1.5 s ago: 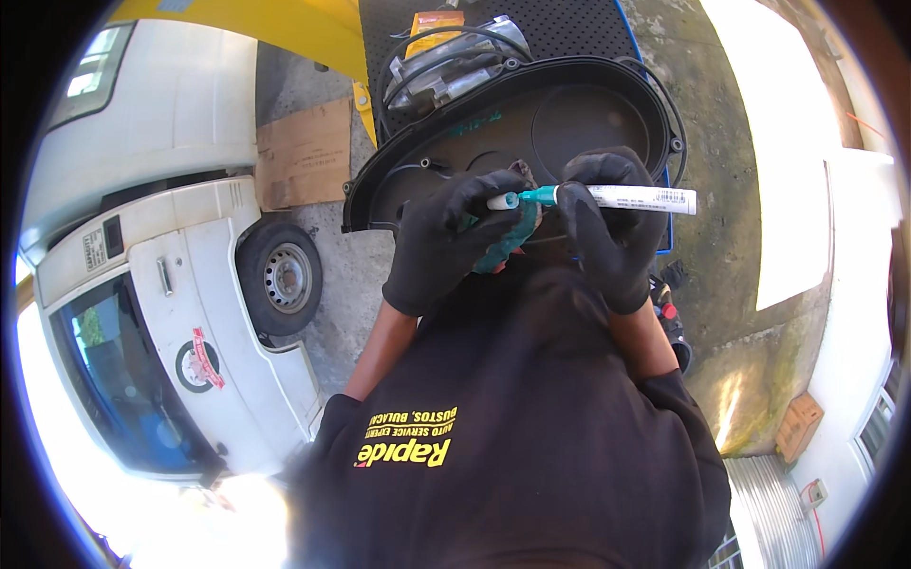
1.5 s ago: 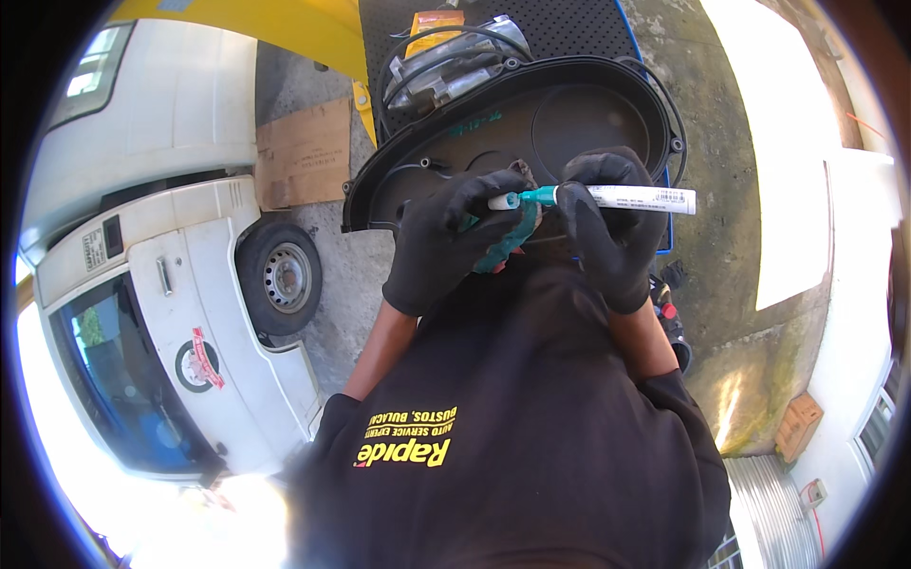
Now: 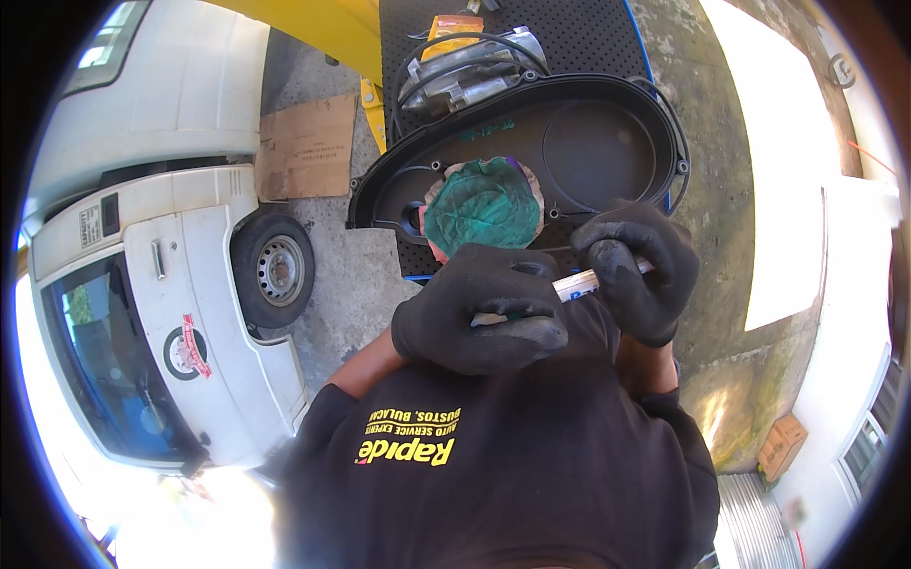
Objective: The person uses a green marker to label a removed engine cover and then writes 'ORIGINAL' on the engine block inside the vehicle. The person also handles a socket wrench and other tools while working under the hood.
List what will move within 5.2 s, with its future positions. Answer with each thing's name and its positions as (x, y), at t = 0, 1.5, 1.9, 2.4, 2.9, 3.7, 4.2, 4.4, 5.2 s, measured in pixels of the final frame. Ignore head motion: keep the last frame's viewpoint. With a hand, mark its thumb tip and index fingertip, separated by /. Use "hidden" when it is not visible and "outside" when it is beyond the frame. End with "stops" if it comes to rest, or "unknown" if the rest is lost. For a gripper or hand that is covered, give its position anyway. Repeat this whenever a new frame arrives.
white paint marker with green tip: (572, 287) (504, 183) (529, 227) (417, 253) (269, 406) (215, 374) (169, 281) (169, 279) (177, 285)
small white and green marker cap: (488, 319) (474, 209) (490, 246) (403, 282) (297, 333) (227, 371) (180, 268) (180, 263) hidden
black plastic engine timing cover: (524, 149) (523, 147) (581, 100) (655, 29) (283, 227) (215, 275) (207, 196) (204, 170) (154, 149)
round green rag: (483, 209) (499, 213) (512, 237) (502, 252) (502, 252) (502, 252) (502, 252) hidden hidden
white truck door: (154, 327) (154, 327) (154, 327) (154, 327) (154, 327) (154, 327) (154, 327) (137, 318) (170, 326)
left hand: (549, 337)/(550, 325) (505, 250)/(502, 203) (507, 279)/(523, 246) (412, 288)/(398, 256) (269, 389)/(281, 390) (214, 362)/(211, 348) (163, 271)/(169, 263) (165, 266)/(171, 258) (176, 276)/(179, 267)
right hand: (591, 248)/(585, 228) (661, 169)/(660, 149) (719, 203)/(739, 193) (688, 206)/(720, 197) (340, 268)/(339, 234) (216, 263)/(212, 248) (209, 183)/(208, 169) (207, 152)/(203, 143) (153, 129)/(157, 118)

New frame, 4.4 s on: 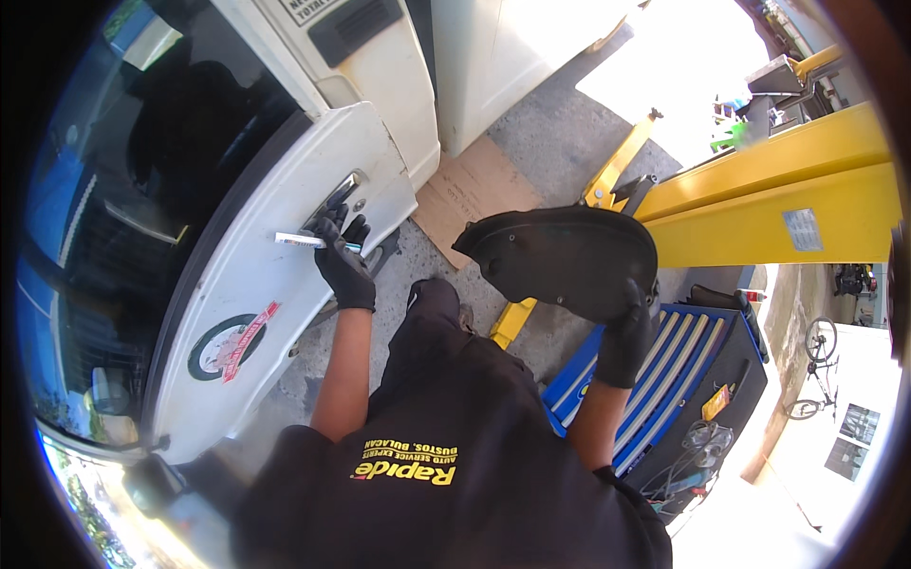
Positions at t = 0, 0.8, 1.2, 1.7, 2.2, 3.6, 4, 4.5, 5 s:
white paint marker with green tip: (306, 240) (319, 272) hidden hidden hidden (235, 323) (212, 291) (219, 219) (190, 213)
black plastic engine timing cover: (562, 260) (515, 90) (457, 111) (388, 206) (310, 251) (239, 287) (221, 311) stops
white truck door: (221, 277) (231, 293) (322, 451) (357, 519) (128, 345) stops
left hand: (327, 222)/(332, 208) (325, 252)/(336, 241) (452, 448)/(433, 433) (521, 494)/(522, 502) (477, 479)/(480, 485) (240, 332)/(243, 328) (215, 302)/(223, 301) (212, 246)/(220, 257) (183, 245)/(189, 253)
right hand: (624, 301)/(627, 280) (550, 74)/(546, 57) (484, 78)/(467, 57) (405, 143)/(375, 140) (323, 208)/(313, 198) (236, 263)/(248, 255) (227, 261)/(232, 265) (217, 233)/(217, 233) (186, 223)/(186, 215)

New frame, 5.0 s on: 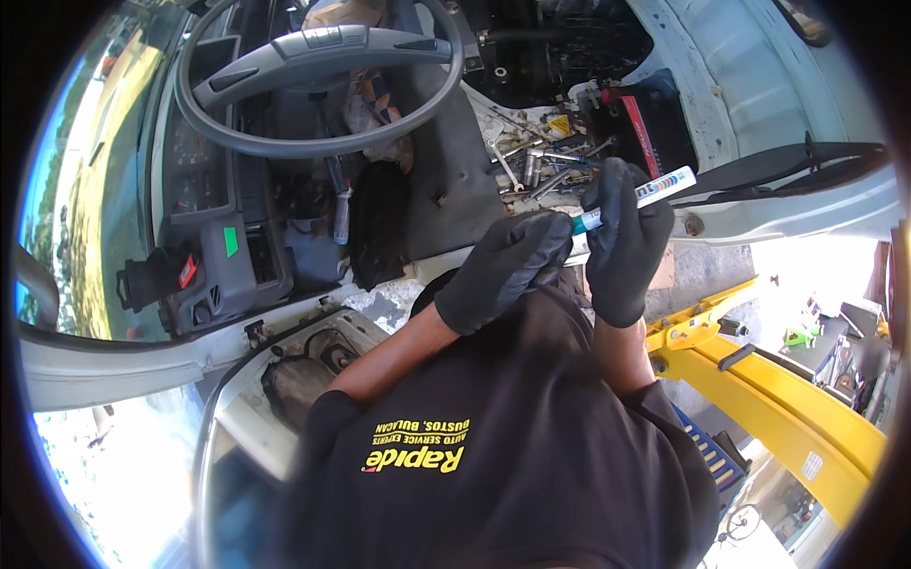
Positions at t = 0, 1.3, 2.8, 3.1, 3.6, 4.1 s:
white paint marker with green tip: (636, 198) (789, 224) (726, 193) (741, 194) (713, 184) (707, 173)
left hand: (561, 222)/(563, 253) (500, 218)/(507, 242) (502, 211)/(512, 227) (502, 213)/(512, 230) (501, 212)/(511, 230) (510, 209)/(518, 217)
right hand: (603, 192)/(598, 161) (746, 199)/(761, 174) (731, 177)/(721, 159) (735, 168)/(726, 153) (719, 164)/(712, 147) (711, 154)/(710, 148)

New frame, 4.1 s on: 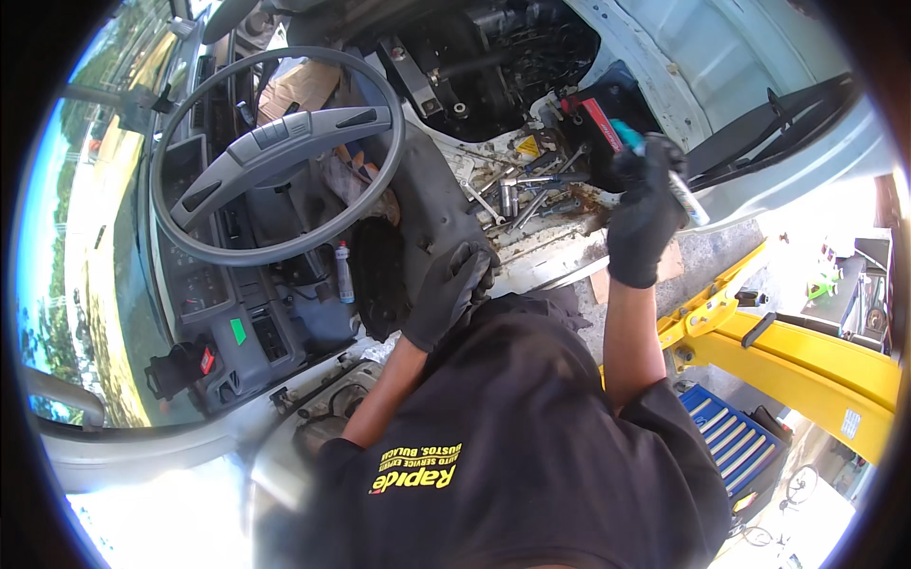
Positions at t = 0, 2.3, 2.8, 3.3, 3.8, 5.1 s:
white paint marker with green tip: (666, 174) (474, 21) (477, 25) stops
right hand: (665, 152)/(663, 145) (474, 29)/(468, 26) (473, 35)/(467, 32) (471, 42)/(472, 38) stops

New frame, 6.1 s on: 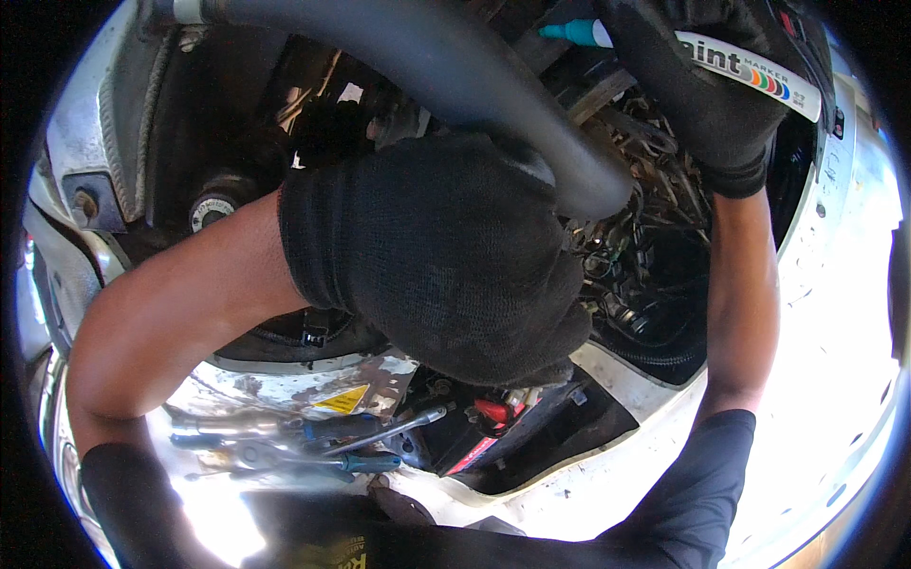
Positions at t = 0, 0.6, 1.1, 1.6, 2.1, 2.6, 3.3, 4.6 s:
white paint marker with green tip: (696, 50) (695, 51) (702, 52) (708, 51) (709, 44) (706, 41) (733, 43) (720, 41)
right hand: (608, 34)/outside (612, 35)/outside (616, 39)/outside (620, 43)/outside (623, 41)/outside (626, 43)/outside (646, 47)/outside (640, 47)/outside

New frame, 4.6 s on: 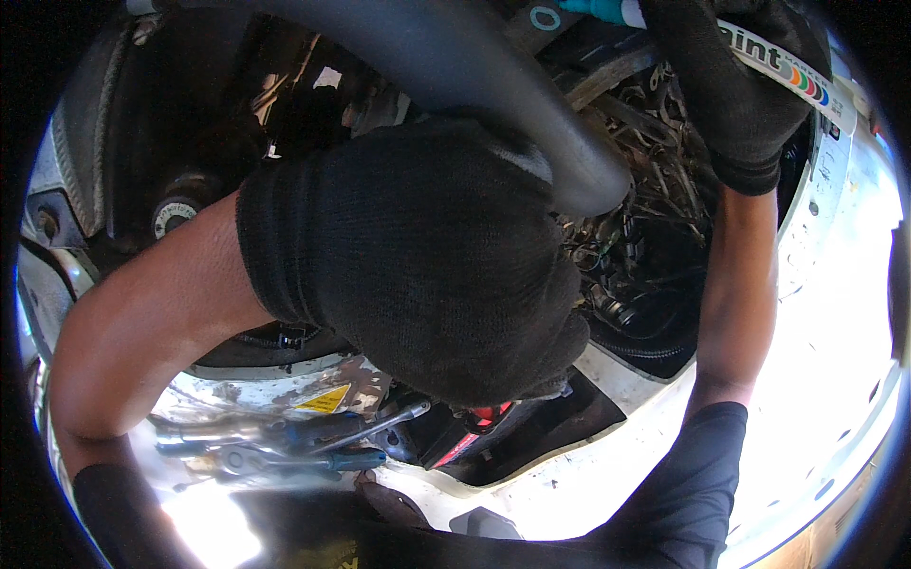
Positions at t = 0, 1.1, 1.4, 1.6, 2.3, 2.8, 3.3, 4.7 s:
white paint marker with green tip: (727, 36) (731, 50) (731, 40) (730, 38) (741, 40) (737, 39) (741, 40) (766, 24)
right hand: (640, 35)/outside (644, 27)/outside (644, 24)/outside (644, 24)/outside (652, 23)/outside (653, 25)/outside (653, 17)/outside outside

